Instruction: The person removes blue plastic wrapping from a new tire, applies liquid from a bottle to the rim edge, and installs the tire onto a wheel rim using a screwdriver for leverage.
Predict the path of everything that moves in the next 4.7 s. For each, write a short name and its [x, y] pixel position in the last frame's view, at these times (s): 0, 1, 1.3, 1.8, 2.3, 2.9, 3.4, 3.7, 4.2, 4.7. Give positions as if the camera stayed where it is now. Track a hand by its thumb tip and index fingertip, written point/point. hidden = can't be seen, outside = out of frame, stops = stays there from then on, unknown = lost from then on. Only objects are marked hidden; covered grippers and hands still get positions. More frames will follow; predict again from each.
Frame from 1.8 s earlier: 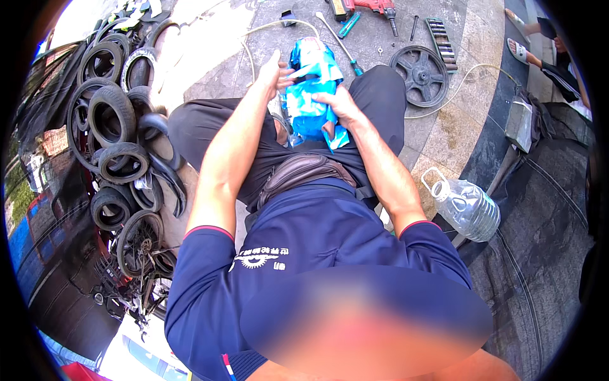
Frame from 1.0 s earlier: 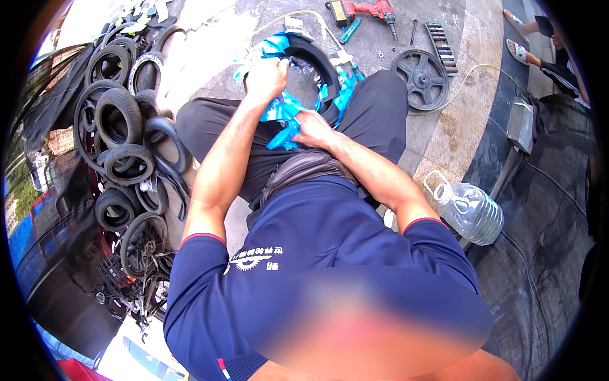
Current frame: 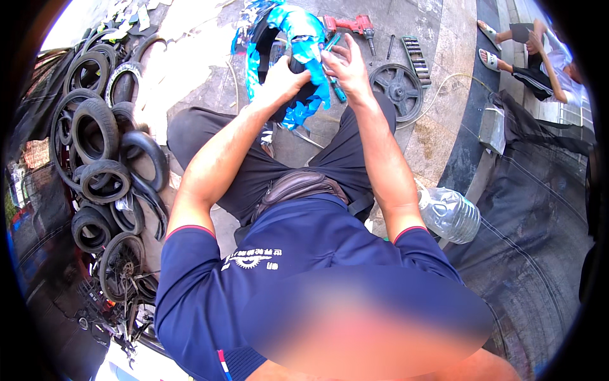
black tire with blue stripe: [285, 67] [293, 60] [233, 39] [124, 94] [124, 77] [272, 30] [314, 61] [339, 79] [355, 66] [342, 58]
blue plastic wrapping: [297, 55] [335, 75] [316, 77] [241, 67] [226, 49] [200, 19] [222, 20] [178, 22] [162, 4] [176, 38]
small dark tire spacer: hidden hidden [265, 13] [135, 71] [101, 96] [197, 39] [237, 81] [287, 78] [297, 60] [293, 53]
left hand: [315, 69]/[299, 62] [293, 50]/[290, 58] [173, 38]/[205, 19] [85, 126]/[96, 88] [139, 92]/[145, 66] [168, 38]/[160, 42] [173, 30]/[182, 24] unknown
right hand: [324, 54]/[345, 39] [377, 74]/[384, 71] [338, 97]/[336, 92] [276, 53]/[275, 45] [164, 99]/[168, 20] [348, 53]/outside [414, 130]/[400, 70] [396, 144]/[421, 79] [404, 132]/[434, 82] [384, 107]/[420, 69]

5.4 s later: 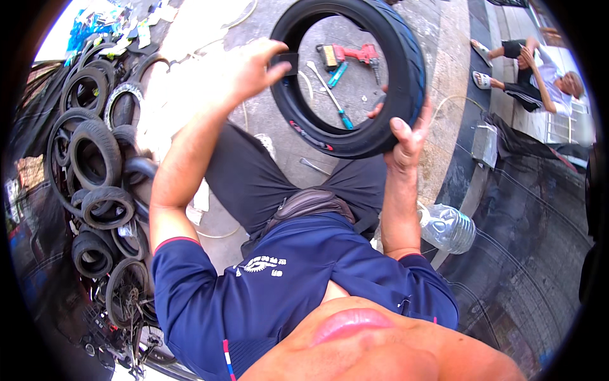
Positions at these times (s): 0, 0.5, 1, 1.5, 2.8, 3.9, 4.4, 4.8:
black tire with blue stripe: [347, 76] [330, 102] [381, 119] [346, 112] [360, 130] [251, 94] [249, 89] [308, 131]
small dark tire spacer: [288, 64] [298, 79] hidden hidden hidden hidden hidden hidden
left hand: [275, 65]/[274, 42] [291, 103]/[294, 79] [253, 48]/[234, 28] [370, 62]/[341, 41] [366, 121]/[390, 128] [191, 84]/[152, 72] [136, 108]/[120, 94] [143, 127]/[191, 82]
right hand: [391, 120]/[416, 80] [354, 154]/[393, 109] [391, 152]/[422, 119] [382, 157]/[407, 113] [374, 197]/[411, 142] [297, 110]/[313, 87] [298, 99]/[323, 74] [378, 125]/[442, 109]

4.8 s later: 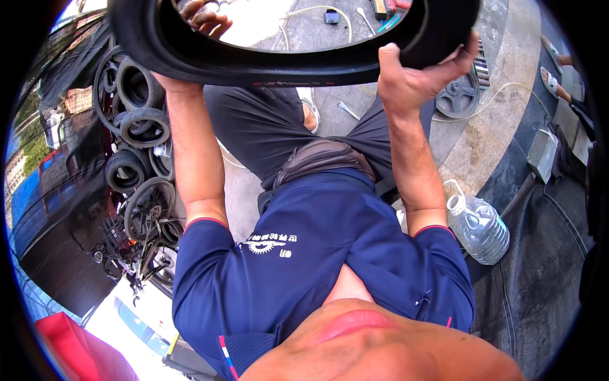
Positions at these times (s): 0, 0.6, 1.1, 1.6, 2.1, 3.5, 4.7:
black tire with blue stripe: [290, 33] [318, 35] [315, 51] [343, 50] [348, 56] [493, 182] [294, 159]
left hand: [149, 37]/[196, 2] [174, 40]/[218, 27] [199, 20]/[237, 12] [224, 5]/[259, 1] [213, 17]/outside unknown
right hand: [388, 43]/[469, 32] [398, 50]/[436, 23] [391, 95]/[471, 60] [431, 105]/[482, 64] [463, 62]/[450, 48] [430, 269]/[424, 251] [137, 238]/[140, 232]

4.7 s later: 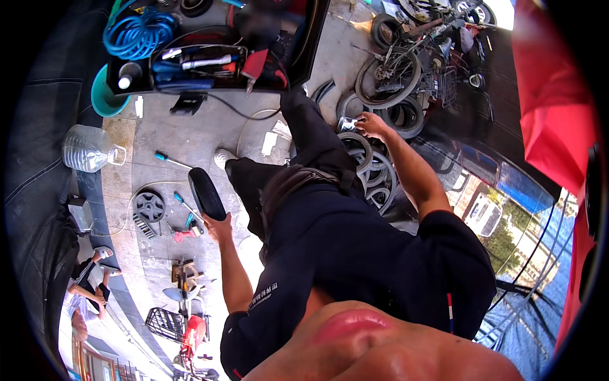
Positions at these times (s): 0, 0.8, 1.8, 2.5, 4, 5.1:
black tire with blue stripe: [207, 195] [275, 154] [338, 135] [282, 192] [207, 259] [212, 205]
green spray bottle with black head: hidden hidden outside [336, 79] [156, 251] [177, 196]
left hand: [228, 214]/[201, 211] [294, 170]/[274, 182] [346, 136]/[330, 159] [304, 208]/[297, 223] [215, 263]/[232, 263] [219, 213]/[234, 217]
right hand: [354, 124]/[355, 120] outside outside [345, 86]/[320, 86] [162, 250]/[160, 252] [193, 202]/[190, 204]

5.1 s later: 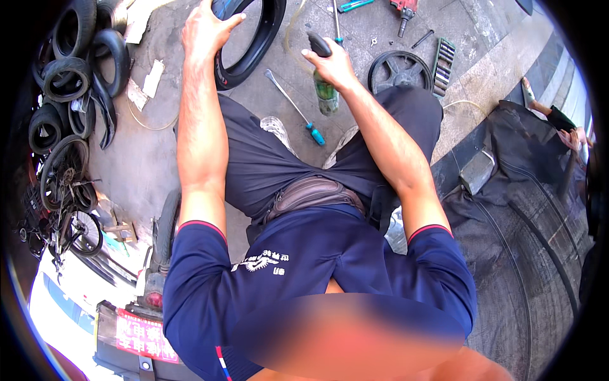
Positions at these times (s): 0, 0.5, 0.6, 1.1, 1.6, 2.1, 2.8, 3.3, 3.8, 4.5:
black tire with blue stripe: [247, 36] [197, 18] [244, 12] [305, 7] [318, 5] [257, 19] [233, 41] [241, 35] [260, 35] [258, 34]
green spray bottle with black head: [324, 81] [385, 34] [389, 15] [375, 33] [388, 51] [350, 53] [331, 78] [344, 68] [326, 59] [316, 67]
left hand: [241, 14]/outside [116, 40]/[146, 16] [174, 12]/outside outside [262, 10]/[257, 8] outside [152, 7]/outside [187, 7]/[161, 3] [238, 10]/outside outside
right hand: [300, 51]/[314, 45] outside unknown

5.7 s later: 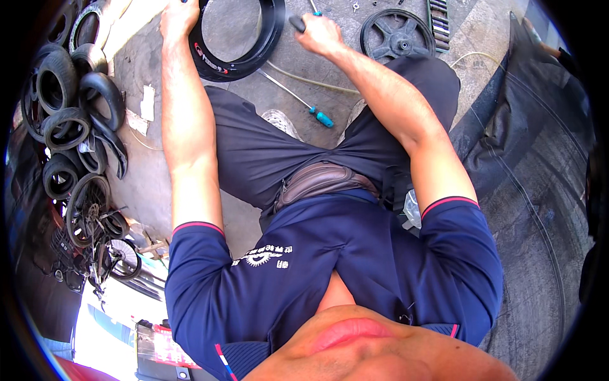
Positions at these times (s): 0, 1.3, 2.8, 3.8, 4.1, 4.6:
black tire with blue stripe: [234, 30] [267, 13] [221, 27] [218, 35] [217, 34] [221, 31]
green spray bottle with black head: [309, 33] [358, 19] [320, 44] [270, 65] [286, 73] [277, 55]
left hand: outside [225, 4]/outside [185, 6]/outside [183, 8]/outside [182, 9]/outside [190, 3]/outside
right hand: [298, 33]/[303, 29] outside [278, 17]/[289, 7] [227, 61]/[234, 49] [253, 78]/[258, 67] [262, 65]/[260, 50]

